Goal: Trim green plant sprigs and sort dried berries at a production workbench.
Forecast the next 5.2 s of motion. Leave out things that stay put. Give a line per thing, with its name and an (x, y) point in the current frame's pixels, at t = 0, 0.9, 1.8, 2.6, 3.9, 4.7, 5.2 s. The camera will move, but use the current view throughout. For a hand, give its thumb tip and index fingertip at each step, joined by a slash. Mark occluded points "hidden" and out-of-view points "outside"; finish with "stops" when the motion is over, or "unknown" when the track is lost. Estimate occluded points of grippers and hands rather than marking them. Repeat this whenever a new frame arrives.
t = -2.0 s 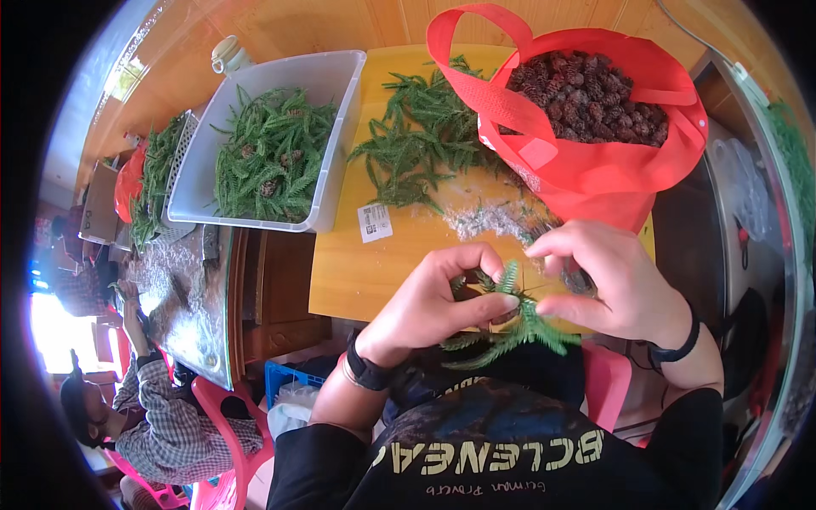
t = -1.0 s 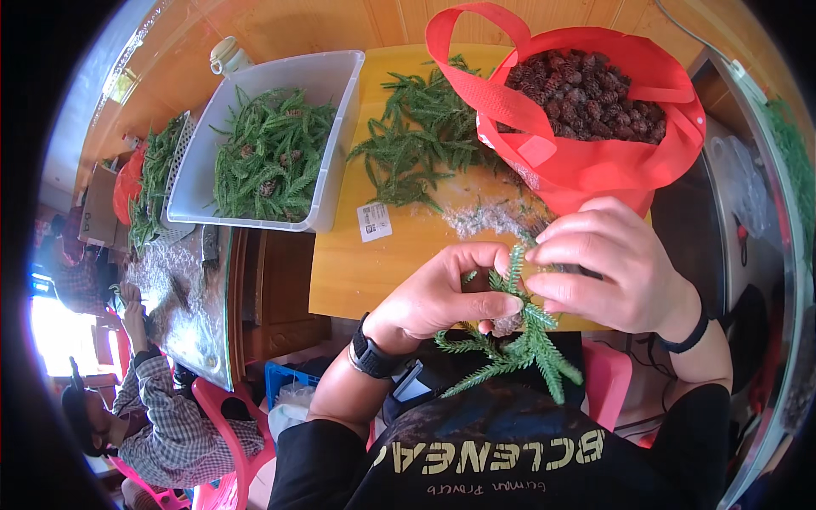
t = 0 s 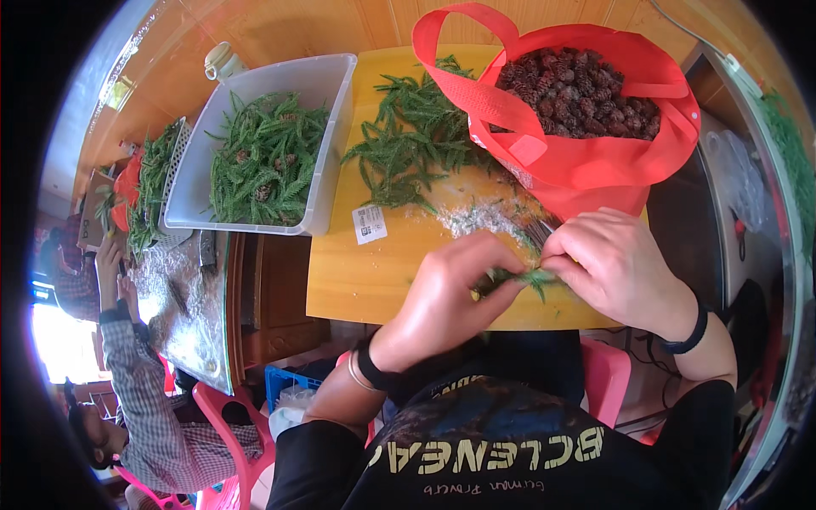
green fir sprig with pine cone: (516, 280) (516, 321) (528, 277) (523, 295) (523, 279) (519, 266) (517, 275)
yellow and black needle-nose pliers: hidden hidden hidden hidden (582, 259) (629, 277) (598, 269)
left hand: (514, 274)/(511, 266) (510, 309)/(509, 288) (508, 278)/(516, 272) (518, 292)/(517, 283) (501, 262)/(500, 246) (499, 266)/(487, 238) (504, 282)/(495, 257)
right hand: (555, 280)/(560, 256) (551, 295)/(560, 277) (561, 271)/(569, 258) (560, 282)/(569, 269) (603, 282)/(610, 259) (642, 311)/(619, 282) (622, 306)/(635, 288)

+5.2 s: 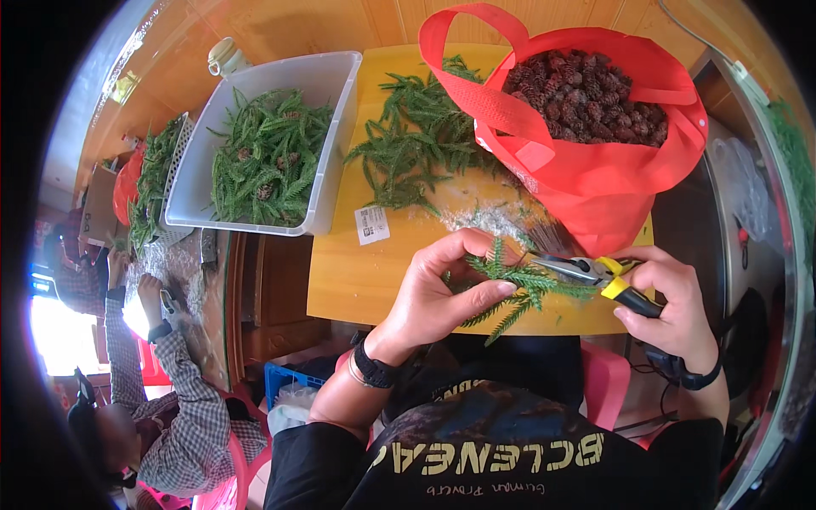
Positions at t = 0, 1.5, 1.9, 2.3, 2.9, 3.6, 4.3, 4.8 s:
green fir sprig with pine cone: (520, 282) (515, 289) (515, 289) (516, 303) (520, 321) (505, 302) (498, 295) (499, 290)
yellow and black needle-nose pliers: (602, 277) (595, 278) (600, 290) (607, 314) (596, 338) (590, 285) (584, 282) (584, 280)
left hand: (507, 288)/(499, 263) (507, 288)/(502, 272) (508, 289)/(501, 272) (515, 307)/(507, 284) (511, 325)/(509, 309) (493, 303)/(488, 281) (496, 293)/(477, 276) (493, 284)/(481, 272)
right hand: (624, 314)/(638, 297) (618, 305)/(636, 294) (622, 315)/(640, 301) (634, 330)/(632, 325) (641, 343)/(627, 375) (604, 334)/(602, 310) (602, 310)/(623, 297) (610, 308)/(627, 293)

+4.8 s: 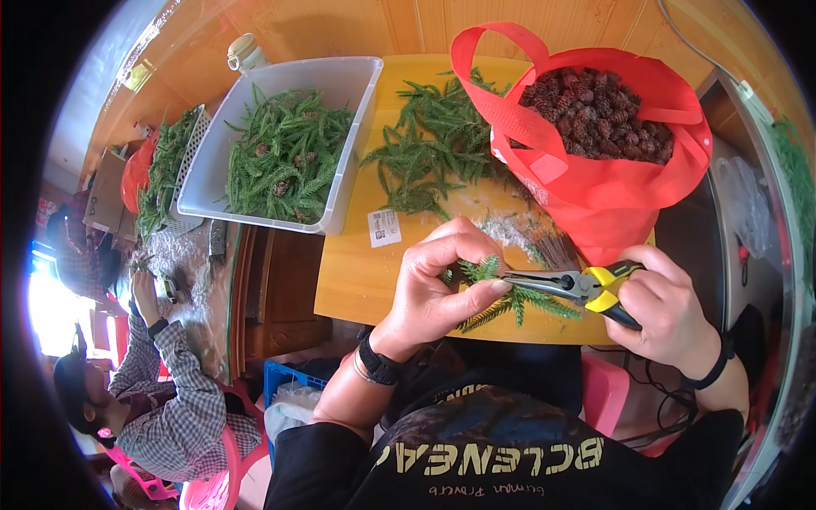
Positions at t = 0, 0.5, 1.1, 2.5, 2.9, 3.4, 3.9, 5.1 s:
green fir sprig with pine cone: (510, 293) (514, 292) (514, 298) (513, 304) (515, 304) (521, 302) (523, 301) (529, 296)
left hand: (505, 287)/(494, 276) (506, 282)/(496, 272) (510, 295)/(494, 277) (512, 313)/(499, 288) (510, 304)/(497, 282) (507, 301)/(498, 276) (517, 306)/(511, 281) (521, 299)/(503, 274)

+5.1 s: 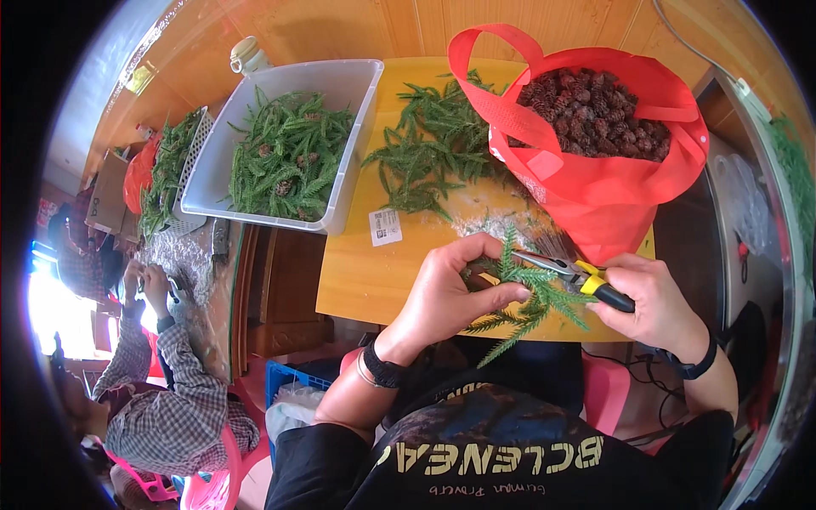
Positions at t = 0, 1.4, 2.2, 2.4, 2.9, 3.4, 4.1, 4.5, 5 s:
green fir sprig with pine cone: (528, 291) (566, 297) (559, 317) (554, 315) (305, 147) (265, 117) (284, 135) stops
yellow and black needle-nose pliers: (584, 278) (505, 227) (490, 247) (480, 250) (566, 291) (580, 300) (606, 295) (638, 284) (635, 292)
left hand: (520, 294)/(502, 269) (545, 293)/(543, 254) (543, 318)/(531, 288) (536, 317)/(522, 290) (292, 172)/(270, 157) (233, 119)/(224, 113) (344, 197)/(356, 186) (458, 256)/(456, 223) (447, 183)/(441, 176)
right hand: (599, 308)/(619, 296) (538, 285)/(513, 271) (530, 319)/(505, 304) (528, 320)/(502, 300) (578, 341)/(565, 321) (591, 355)/(585, 338) (615, 347)/(611, 332) (644, 308)/(652, 310) (639, 324)/(651, 313)

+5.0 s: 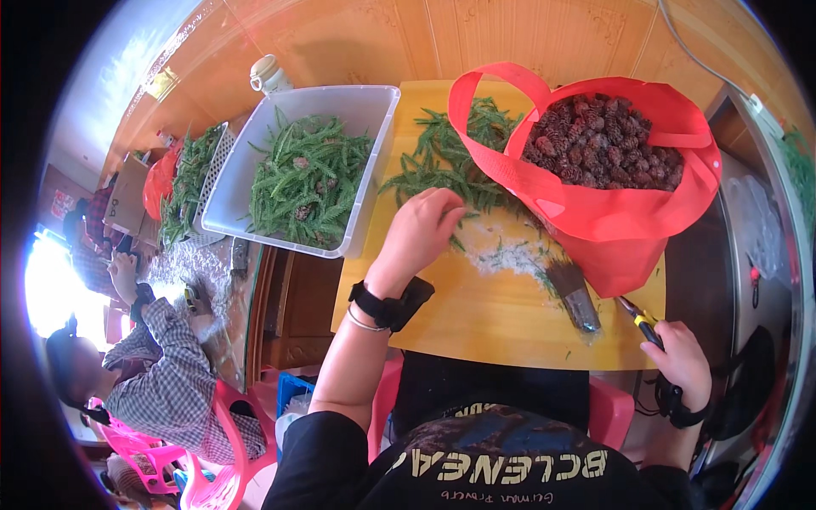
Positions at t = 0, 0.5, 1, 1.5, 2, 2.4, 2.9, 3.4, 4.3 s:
thin piece of wire: hidden hidden hidden hidden hidden hidden (568, 251) (576, 291) (558, 276)
left hand: (460, 213)/(455, 206) (440, 207)/(429, 175) (437, 197)/(429, 185) (470, 216)/(464, 197) (524, 240)/(532, 226) (522, 231)/(522, 216) (522, 231)/(521, 214) (523, 232)/(526, 206) (529, 284)/(533, 250)
right hand: (645, 352)/(658, 341) (632, 352)/(640, 334) (609, 336)/(615, 314) (549, 284)/(552, 266) (545, 274)/(542, 259) (539, 258)/(543, 254) (582, 263)/(577, 251) (597, 286)/(592, 282) (595, 284)/(602, 277)

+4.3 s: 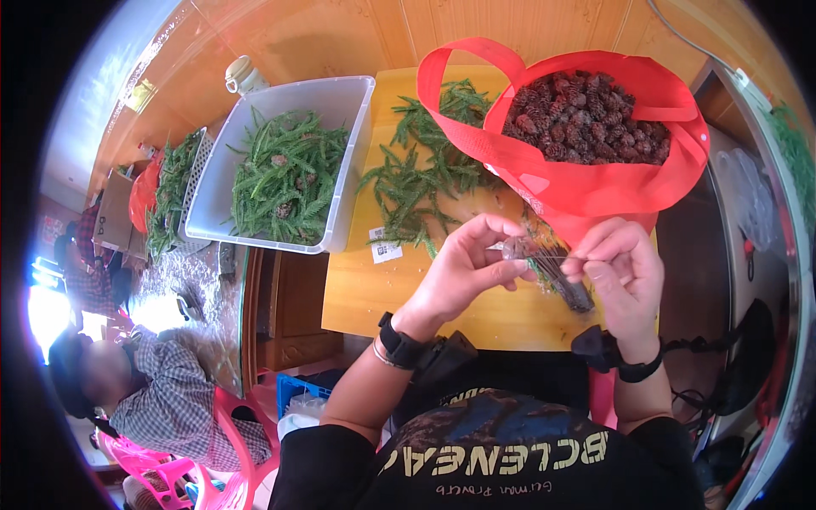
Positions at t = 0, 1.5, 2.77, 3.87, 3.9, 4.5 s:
small brown pine cone: (514, 251) (512, 271) (515, 286) (525, 307) stops
thin piece of wire: (548, 258) (542, 267) (526, 291) (542, 323) stops
left hand: (519, 267)/(521, 231) (493, 258)/(509, 247) (517, 283)/(527, 280) (526, 304)/(538, 299) stops
right hand: (588, 263)/(595, 256) (554, 271)/(553, 263) (542, 297)/(506, 264) (545, 288)/(529, 278) (545, 289)/(529, 278) (546, 289)/(532, 272)

